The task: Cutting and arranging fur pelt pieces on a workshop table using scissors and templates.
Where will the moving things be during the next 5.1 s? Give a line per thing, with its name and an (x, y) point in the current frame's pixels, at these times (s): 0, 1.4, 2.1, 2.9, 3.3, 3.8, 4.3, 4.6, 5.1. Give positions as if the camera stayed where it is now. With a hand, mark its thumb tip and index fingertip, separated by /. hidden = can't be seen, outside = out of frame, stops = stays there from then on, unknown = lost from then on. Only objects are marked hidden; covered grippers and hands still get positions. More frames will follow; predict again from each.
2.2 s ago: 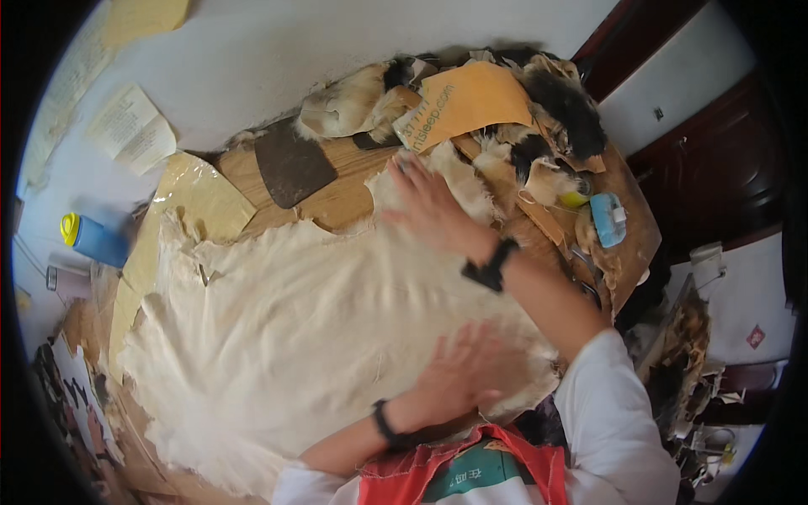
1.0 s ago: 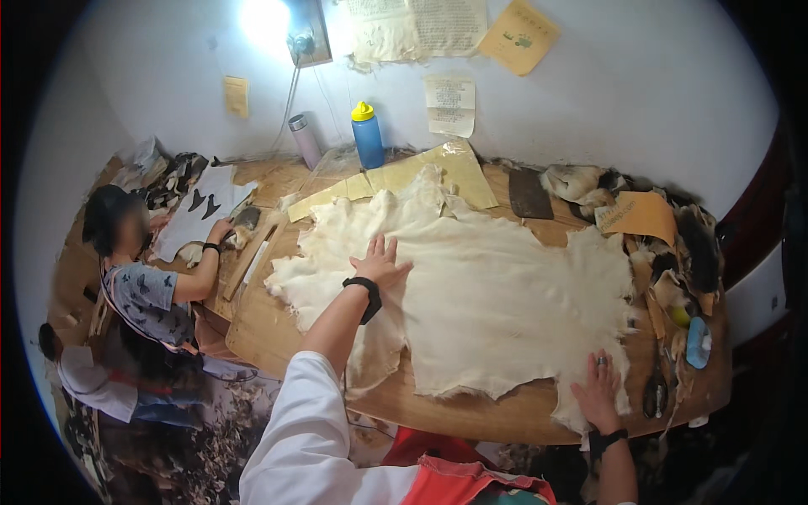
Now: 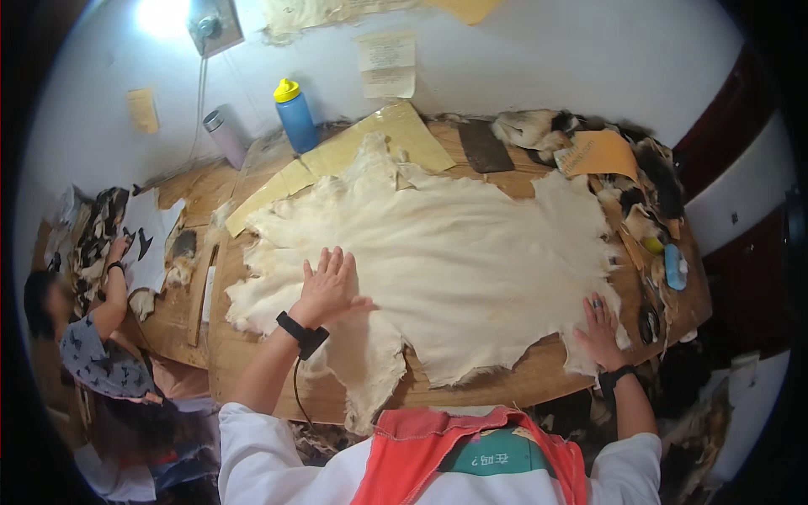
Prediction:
large cream-backed fur pelt: (423, 271) (433, 269) (442, 272) (479, 264) (492, 227) (463, 228) (425, 230) (408, 227) (409, 225)
left hand: (371, 298)/(351, 250) (421, 328)/(425, 256) (299, 361)/(268, 337) (326, 381)/(331, 378) (276, 200)/(291, 198) (322, 165)/(335, 166) (384, 197)/(374, 184) (280, 226)/(269, 217) (279, 215)/(273, 214)
right hand: (575, 334)/(587, 299) (429, 225)/(435, 192) (588, 356)/(617, 336) (633, 338)/(619, 344) (626, 204)/(607, 195) (578, 179)/(569, 176) (565, 204)/(564, 191) (557, 221)/(559, 207) (561, 215)/(565, 214)

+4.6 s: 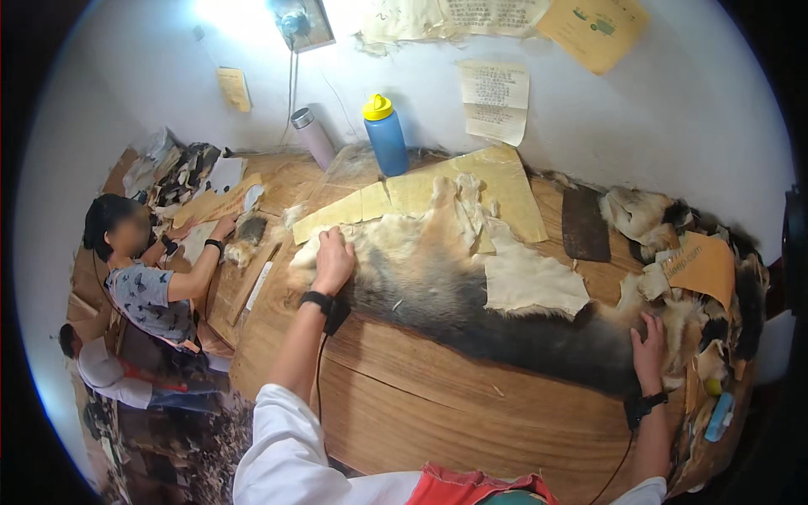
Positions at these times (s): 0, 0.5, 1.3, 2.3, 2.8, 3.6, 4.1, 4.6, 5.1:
large cream-backed fur pelt: (480, 293) (485, 291) (499, 300) (502, 296) (513, 308) (505, 297) (521, 307) (501, 347) (519, 324)
left hand: (353, 245)/(345, 233) (356, 232)/(351, 229) (419, 326)/(428, 291) (397, 284)/(396, 252) (422, 229)/(415, 220) (401, 254)/(395, 245) (352, 306)/(357, 293) (380, 407)/(390, 391) (504, 448)/(504, 431)
right hand: (637, 332)/(645, 316) (643, 327)/(648, 327) (436, 356)/(454, 311) (631, 341)/(648, 315) (648, 297)/(653, 283) (666, 274)/(669, 269) (732, 369)/(734, 370) (621, 499)/(633, 494) (660, 429)/(669, 423)

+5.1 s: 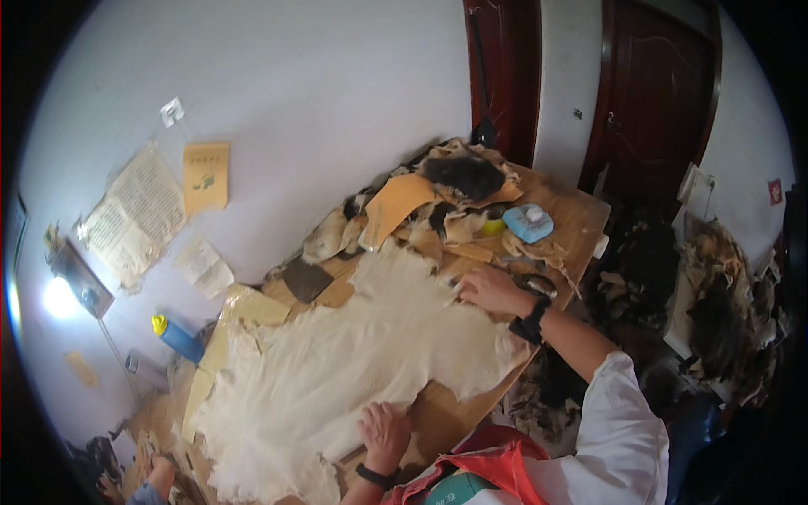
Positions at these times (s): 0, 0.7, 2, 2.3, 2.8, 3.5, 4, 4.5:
large cream-backed fur pelt: (341, 366) (350, 382) (350, 382) (350, 382) (350, 382) (296, 378) (257, 384) (257, 384)
orange printed pattern template: (401, 202) (401, 202) (431, 191) (424, 198) (415, 175) (385, 402) (372, 400) (298, 338)
black fur piece: (462, 174) (450, 173) (474, 210) stops
left hand: (408, 421)/(391, 415) (397, 453)/(373, 436) (409, 454)/(394, 448) (404, 456)/(405, 449) (317, 451)/(291, 433) (282, 467)/(253, 452) (329, 470)/(320, 450) (203, 403)/(199, 397)
right hand: (468, 294)/(472, 284) (459, 184)/(462, 194) (476, 198)/(475, 198) (466, 192)/(467, 193) (424, 134)/(413, 133) (460, 350)/(454, 315) (406, 324)/(415, 314) (393, 290)/(394, 291)

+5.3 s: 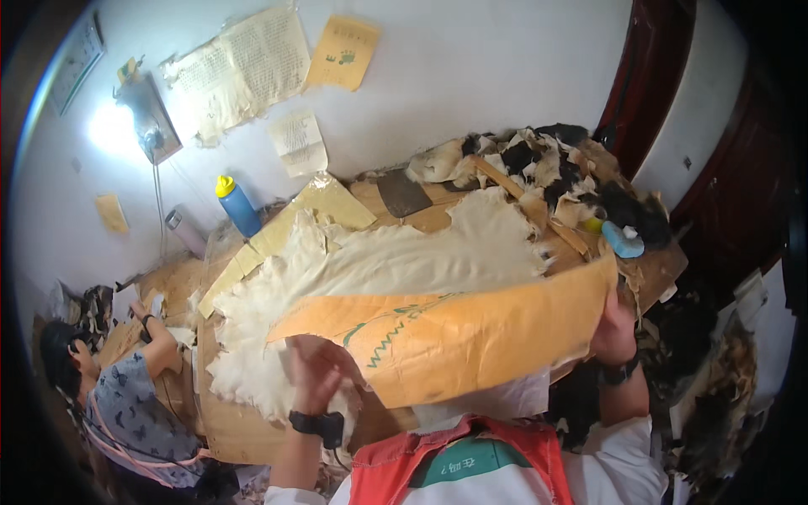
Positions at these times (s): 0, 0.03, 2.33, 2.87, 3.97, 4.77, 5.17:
orange printed pattern template: (454, 335) (459, 327) (455, 307) (441, 304) (432, 303) (425, 305) (439, 298)
left hand: (290, 340)/(322, 343) (280, 334)/(316, 332) (285, 382)/(295, 397) (295, 381)/(296, 392) (310, 374)/(314, 384) (325, 357)/(300, 341) (386, 355)/(364, 313)
right hand: (606, 297)/(577, 266) (605, 276)/(577, 251) (570, 353)/(583, 350) (475, 293)/(491, 262) (511, 287)/(515, 253) (493, 301)/(505, 261) (483, 303)/(496, 264)

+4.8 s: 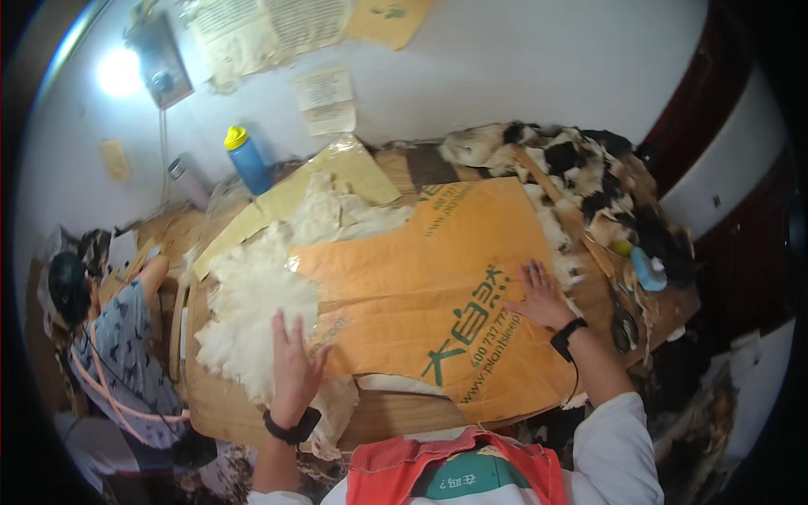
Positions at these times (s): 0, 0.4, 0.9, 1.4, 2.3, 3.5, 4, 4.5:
orange printed pattern template: (436, 297) (441, 289) (434, 295) (420, 294) (419, 287) (428, 295) (441, 292) (441, 294)
left hand: (320, 343)/(296, 322) (386, 347)/(369, 297) (370, 363)/(357, 299) (324, 314)/(302, 301) (296, 299)/(290, 316) (367, 321)/(346, 294) (357, 298)/(331, 287) (321, 302)/(316, 310)
right hand: (509, 306)/(528, 265) (498, 307)/(519, 267) (500, 323)/(511, 278) unknown

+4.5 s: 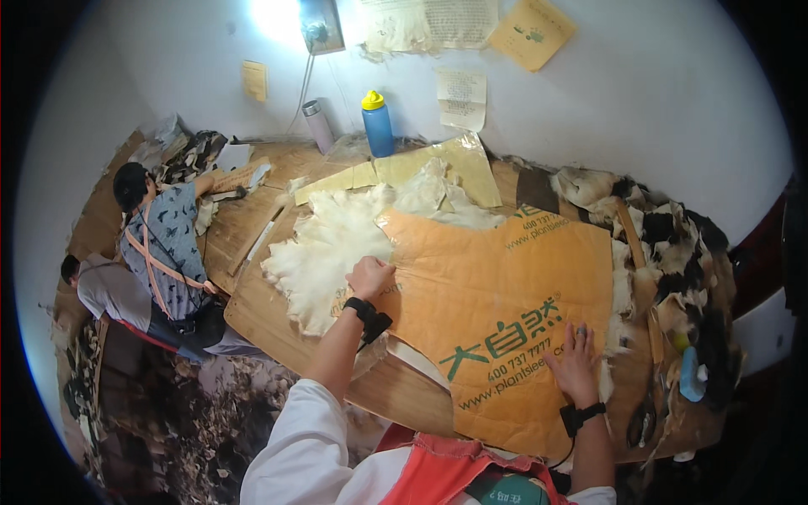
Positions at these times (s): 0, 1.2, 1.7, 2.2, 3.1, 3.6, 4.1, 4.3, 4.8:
large dark brown rectangular plate: (537, 191) (537, 191) (537, 191) (537, 191) (537, 191) (544, 196) (528, 198) (517, 198) (505, 194)
right hand: (547, 357)/(574, 327) (575, 232)/(579, 233) (586, 221)/(597, 214) (613, 204)/(620, 209) (584, 265)/(586, 267) (553, 205)/(564, 213) (544, 196)/(552, 202) (534, 189)/(541, 195) (528, 184)/(536, 192)

